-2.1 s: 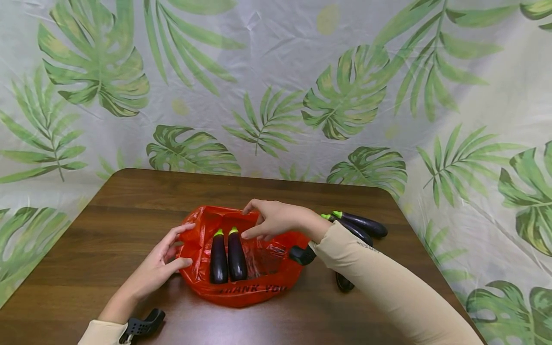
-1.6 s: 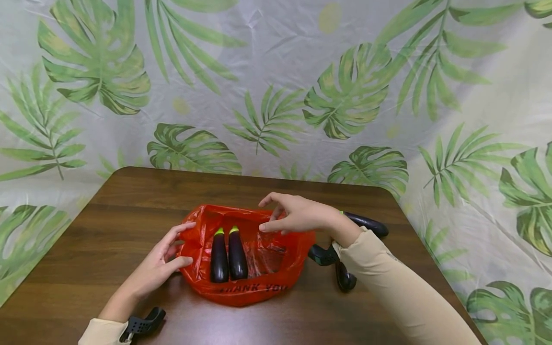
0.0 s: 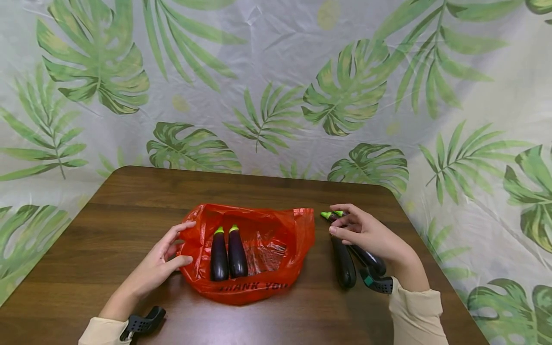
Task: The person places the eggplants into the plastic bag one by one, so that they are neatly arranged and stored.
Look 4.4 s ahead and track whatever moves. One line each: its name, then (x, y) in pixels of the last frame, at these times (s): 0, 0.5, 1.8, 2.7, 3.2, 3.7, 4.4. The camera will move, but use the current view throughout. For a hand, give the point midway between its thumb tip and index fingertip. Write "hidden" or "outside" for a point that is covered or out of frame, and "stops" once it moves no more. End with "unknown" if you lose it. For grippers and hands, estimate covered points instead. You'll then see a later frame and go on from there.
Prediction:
dark purple eggplant: (343, 261) (343, 261) (336, 261) (336, 262) (339, 247) (338, 228) (317, 202)
right hand: (334, 219) (347, 230) (340, 245) (338, 248) (342, 236) (341, 215) (322, 187)

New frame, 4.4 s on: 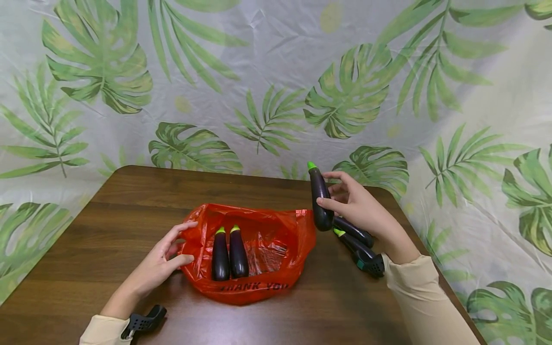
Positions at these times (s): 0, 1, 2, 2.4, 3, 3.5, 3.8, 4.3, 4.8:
dark purple eggplant: (320, 197) (269, 205) (261, 238) (262, 246) (259, 246) (258, 248) (256, 249) stops
right hand: (323, 187) (269, 195) (259, 226) (259, 235) (254, 236) (252, 234) (250, 237) (249, 243) (250, 245)

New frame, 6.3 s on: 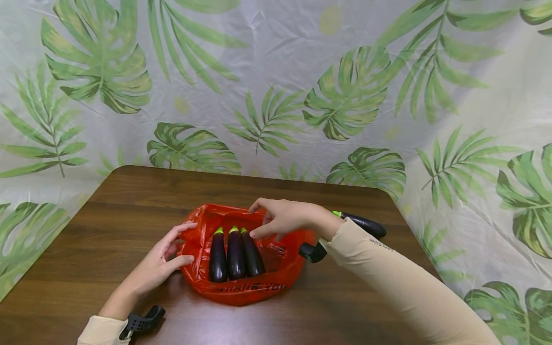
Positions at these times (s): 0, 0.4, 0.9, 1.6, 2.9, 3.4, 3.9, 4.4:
dark purple eggplant: (349, 242) (349, 242) (349, 242) (349, 242) (349, 242) (349, 242) (349, 242) (366, 254)
right hand: (254, 224) (265, 215) (280, 209) (309, 204) (360, 230) (364, 240) (363, 245) (362, 247)

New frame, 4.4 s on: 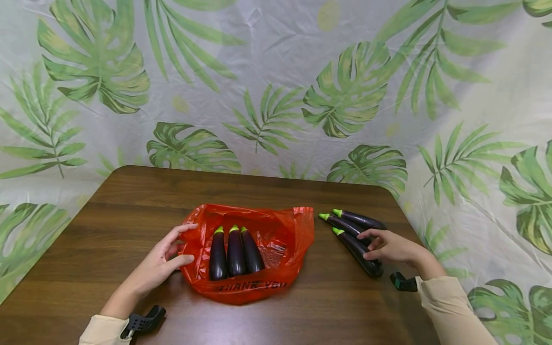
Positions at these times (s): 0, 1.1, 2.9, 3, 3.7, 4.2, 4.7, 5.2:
dark purple eggplant: (360, 254) (358, 257) (335, 205) (332, 202) (311, 187) (292, 188) (279, 201) (272, 215)
right hand: (363, 246) (361, 250) (339, 199) (337, 196) (313, 180) (295, 181) (282, 193) (275, 206)

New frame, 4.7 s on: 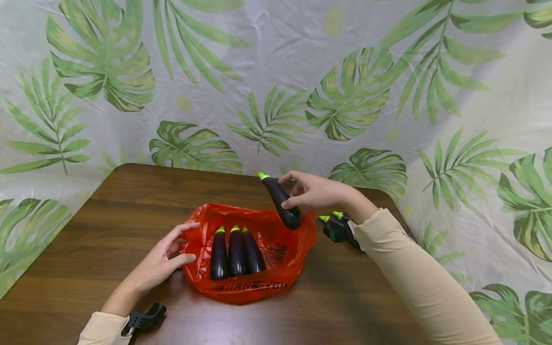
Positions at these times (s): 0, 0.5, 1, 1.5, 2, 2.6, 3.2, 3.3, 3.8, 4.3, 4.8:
dark purple eggplant: (282, 202) (275, 216) (274, 231) (278, 242) (278, 247) (272, 246) (268, 249) stops
right hand: (284, 194) (277, 207) (275, 224) (277, 234) (276, 239) (268, 237) (265, 243) (265, 243) (264, 245) (266, 245) (262, 238)

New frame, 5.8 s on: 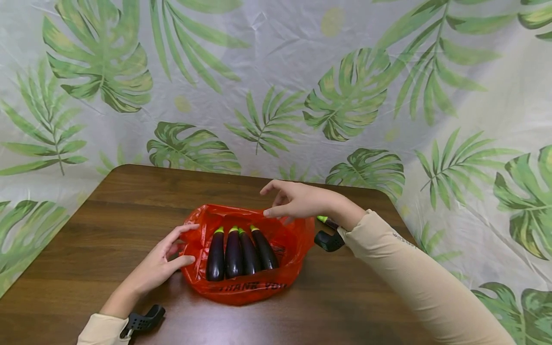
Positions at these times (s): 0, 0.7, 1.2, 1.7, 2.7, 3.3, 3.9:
dark purple eggplant: (330, 224) (330, 224) (330, 224) (330, 224) (330, 224) (348, 230) (346, 234)
right hand: (267, 204) (299, 189) (324, 190) (339, 200) (347, 216) (347, 222) (345, 227)

